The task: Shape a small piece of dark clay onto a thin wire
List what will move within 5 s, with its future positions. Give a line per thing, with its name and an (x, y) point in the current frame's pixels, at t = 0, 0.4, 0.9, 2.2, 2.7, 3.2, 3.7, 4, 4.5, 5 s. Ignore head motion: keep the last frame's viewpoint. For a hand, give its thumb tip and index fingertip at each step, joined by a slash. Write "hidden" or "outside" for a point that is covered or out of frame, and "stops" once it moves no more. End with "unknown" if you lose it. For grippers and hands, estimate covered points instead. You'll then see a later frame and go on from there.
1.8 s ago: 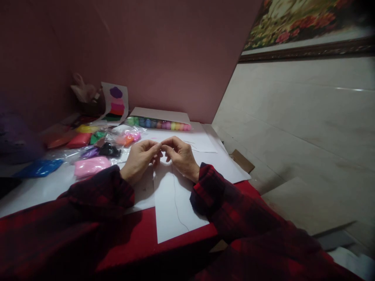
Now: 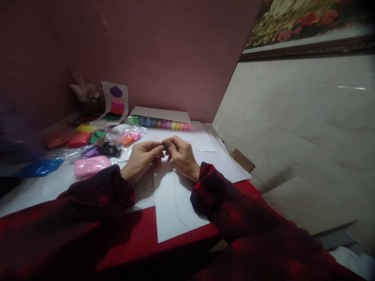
right hand: (164, 141)/(163, 147) (160, 145)/(161, 147) stops

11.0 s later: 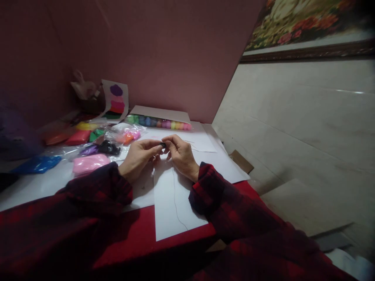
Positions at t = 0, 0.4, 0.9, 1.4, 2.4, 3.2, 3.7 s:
left hand: (168, 147)/(165, 145) (166, 141)/(163, 147) (165, 145)/(162, 147) (166, 145)/(162, 143) (167, 145)/(160, 149) (162, 142)/(158, 141) (168, 146)/(165, 146)
right hand: (164, 141)/(161, 144) (160, 145)/(160, 145) (162, 144)/(161, 145) (166, 137)/(168, 141) (161, 144)/(161, 146) (161, 143)/(163, 143) (164, 145)/(160, 145)

